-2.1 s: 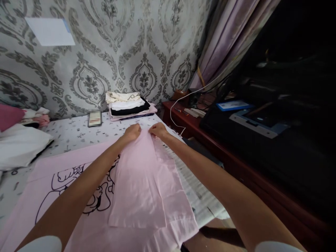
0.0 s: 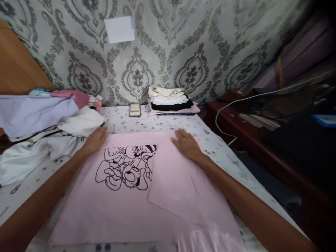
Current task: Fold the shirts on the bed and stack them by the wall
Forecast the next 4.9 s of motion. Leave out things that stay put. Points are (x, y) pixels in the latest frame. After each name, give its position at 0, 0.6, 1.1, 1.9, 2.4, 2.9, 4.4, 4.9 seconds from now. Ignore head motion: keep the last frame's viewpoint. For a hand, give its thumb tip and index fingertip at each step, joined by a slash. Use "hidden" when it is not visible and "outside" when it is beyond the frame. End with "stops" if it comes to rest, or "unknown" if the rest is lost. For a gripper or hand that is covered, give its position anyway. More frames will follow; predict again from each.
pink cartoon-print shirt: (144, 185) (145, 183) (144, 180) (143, 182) (145, 180) (145, 182) (146, 184) (141, 178)
left hand: (105, 133)/(107, 129) (93, 147)/(96, 148) (108, 150)/(111, 152) (104, 149)/(108, 143) (97, 137)/(92, 143) (115, 143)/(117, 132) (120, 234)/(116, 223) (77, 232)/(88, 231)
right hand: (172, 138)/(175, 132) (154, 140)/(154, 135) (105, 131)/(103, 134) (113, 143)/(109, 141) (170, 133)/(168, 128) (163, 138)/(161, 129) outside outside

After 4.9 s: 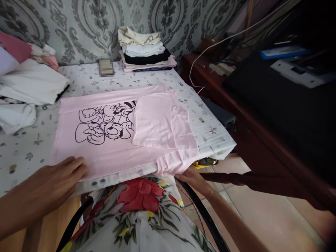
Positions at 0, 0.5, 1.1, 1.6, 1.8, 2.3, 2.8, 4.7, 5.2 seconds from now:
pink cartoon-print shirt: (126, 131) (126, 133) (127, 128) (128, 131) (126, 131) (127, 131) (127, 129) (127, 128) (121, 121)
left hand: (74, 180)/(85, 178) (122, 145)/(117, 146) (134, 139)/(137, 140) (138, 127)/(134, 127) (138, 125)/(135, 123) (139, 140)/(141, 136) (138, 124)/(128, 131) (62, 160)/(68, 157) (67, 129)/(71, 137)

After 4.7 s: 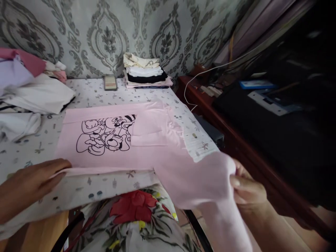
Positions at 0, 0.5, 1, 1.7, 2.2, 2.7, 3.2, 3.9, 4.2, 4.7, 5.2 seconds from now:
left hand: (62, 169)/(67, 166) (71, 139)/(72, 146) (88, 128)/(87, 127) (135, 106)/(134, 107) (135, 106)/(133, 107) (145, 108)/(146, 108) (148, 151)/(145, 153) (155, 102)/(159, 103) (155, 99)/(156, 98) (154, 101)/(149, 101) (145, 102)/(145, 98)

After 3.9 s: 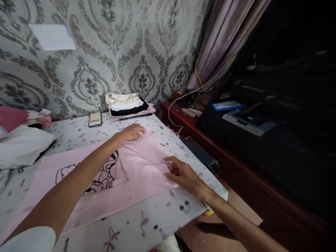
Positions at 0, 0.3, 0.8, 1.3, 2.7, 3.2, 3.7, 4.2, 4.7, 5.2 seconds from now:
left hand: (139, 134)/(143, 134) (137, 131)/(139, 130) (136, 134)/(132, 134) (127, 137)/(127, 132) (128, 132)/(128, 134) (131, 141)/(133, 134) (131, 145)/(130, 135) (147, 150)/(146, 139) (154, 168)/(153, 150) (143, 204)/(142, 174)
right hand: (166, 173)/(162, 162) (170, 176)/(163, 160) (144, 147)/(139, 145) (144, 139)/(139, 132) (142, 136)/(144, 139) (137, 143)/(135, 135) (158, 150)/(153, 141) (164, 170)/(167, 173) (161, 178)/(156, 163) (129, 152)/(128, 142)

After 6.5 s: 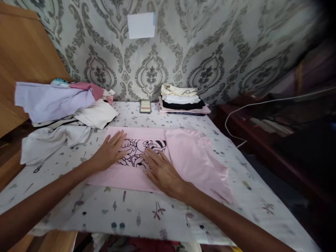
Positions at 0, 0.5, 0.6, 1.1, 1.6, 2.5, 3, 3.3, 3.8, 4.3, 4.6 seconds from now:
pink cartoon-print shirt: (156, 161) (156, 161) (156, 161) (156, 161) (156, 161) (159, 162) (159, 159) (140, 157) (135, 157) stops
left hand: (126, 152)/(125, 136) (125, 142)/(122, 132) (121, 141)/(118, 132) (192, 149)/(190, 136) (191, 130)/(190, 126) (197, 130)/(199, 127) unknown
right hand: (145, 170)/(141, 155) (136, 146)/(140, 135) (137, 146)/(141, 136) (186, 175)/(190, 159) (228, 203)/(221, 186) (232, 186)/(232, 180) (210, 183)/(203, 181) (158, 183)/(154, 184) (146, 188)/(139, 186) (141, 198)/(139, 176) (178, 184)/(176, 173)

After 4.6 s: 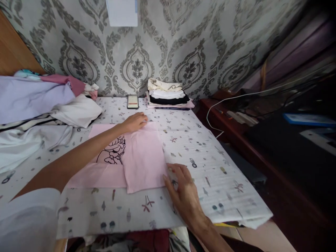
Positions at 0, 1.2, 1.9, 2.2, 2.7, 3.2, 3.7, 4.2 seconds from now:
pink cartoon-print shirt: (122, 155) (124, 156) (147, 155) (141, 153) (121, 154) (117, 158) stops
left hand: (145, 123)/(146, 122) (150, 125)/(154, 128) (163, 117)/(169, 121) (149, 108)/(154, 109) (101, 126)/(107, 125) (118, 131)/(122, 124) (119, 125)/(116, 124) (125, 121)/(122, 125)
right hand: (165, 176)/(163, 165) (160, 172)/(165, 176) (190, 165)/(196, 173) (167, 163)/(173, 166) (103, 186)/(98, 186) (110, 178)/(104, 167) (128, 145)/(121, 143) (136, 124)/(133, 124)

